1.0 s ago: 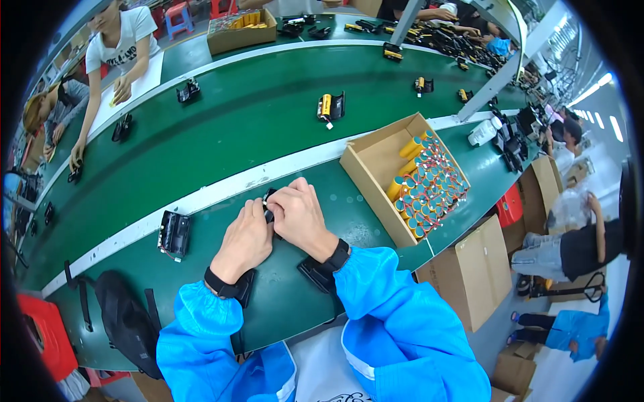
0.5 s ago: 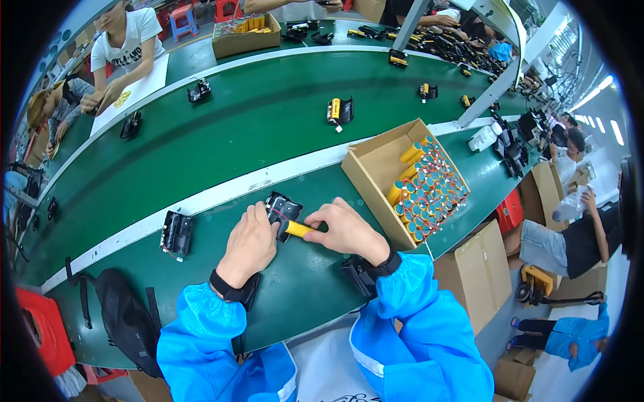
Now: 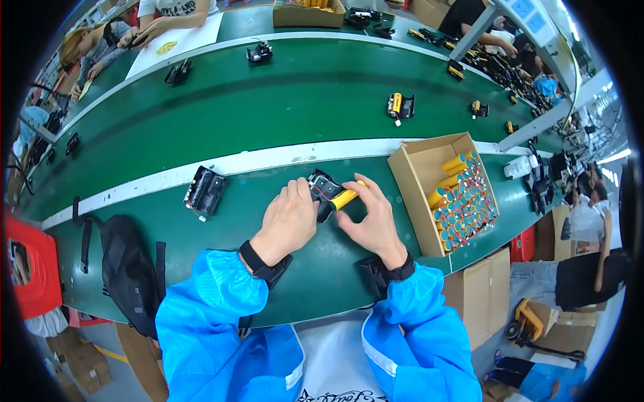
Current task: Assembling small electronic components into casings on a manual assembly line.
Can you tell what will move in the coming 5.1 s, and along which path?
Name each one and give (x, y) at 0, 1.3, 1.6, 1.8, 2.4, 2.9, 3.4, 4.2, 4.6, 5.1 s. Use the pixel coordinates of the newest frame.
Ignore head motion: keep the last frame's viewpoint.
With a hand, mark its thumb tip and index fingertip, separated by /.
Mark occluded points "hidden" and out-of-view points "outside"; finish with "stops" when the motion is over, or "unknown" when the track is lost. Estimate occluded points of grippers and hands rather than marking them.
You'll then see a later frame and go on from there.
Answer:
black plastic casing: (324, 191) (313, 191) (332, 186) (335, 184) (345, 144) (349, 113) stops
yellow cylindrical battery: (347, 196) (317, 186) (336, 182) (338, 183) (340, 132) (344, 107) stops
black plastic casing: (260, 53) (260, 53) (260, 53) (260, 53) (260, 53) (260, 53) (276, 98) (314, 195) (314, 191) (314, 187)
yellow cylindrical battery: hidden hidden hidden hidden hidden (479, 169) (418, 222) (340, 245) (333, 233) (333, 229)
left hand: (315, 205)/(303, 186) (302, 203)/(305, 179) (308, 196)/(297, 181) (307, 195)/(294, 178) (310, 154)/(291, 143) (286, 63)/(288, 59) (298, 87)/(296, 83) (319, 193)/(316, 179) (314, 199)/(303, 173) (316, 200)/(305, 179)
right hand: (343, 207)/(348, 188) (305, 203)/(324, 170) (302, 206)/(318, 172) (303, 209)/(316, 176) (461, 165)/(465, 152) (480, 178)/(491, 161) (432, 203)/(411, 190) (333, 204)/(327, 210) (325, 183)/(323, 183) (319, 183)/(319, 184)

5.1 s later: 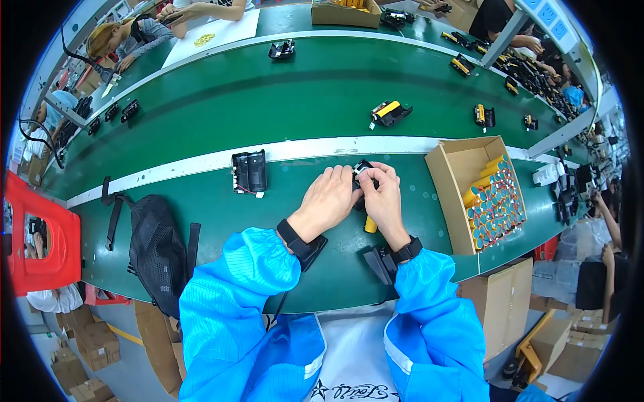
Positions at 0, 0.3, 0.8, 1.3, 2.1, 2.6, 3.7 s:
black plastic casing: (362, 178) (360, 177) (365, 182) (364, 186) (349, 187) (350, 187) (284, 111)
yellow cylindrical battery: (371, 223) (369, 221) (377, 210) (391, 180) (361, 183) (351, 184) hidden
left hand: (357, 194)/(348, 173) (353, 195)/(346, 174) (355, 194)/(343, 181) (356, 195)/(343, 178) (339, 210)/(338, 180) (345, 196)/(329, 195) (404, 257)/(399, 237)
right hand: (361, 178)/(360, 178) (358, 177)/(357, 179) (374, 193)/(378, 189) (394, 189)/(393, 171) (355, 197)/(351, 180) (349, 203)/(354, 167) (358, 142)/(361, 130)

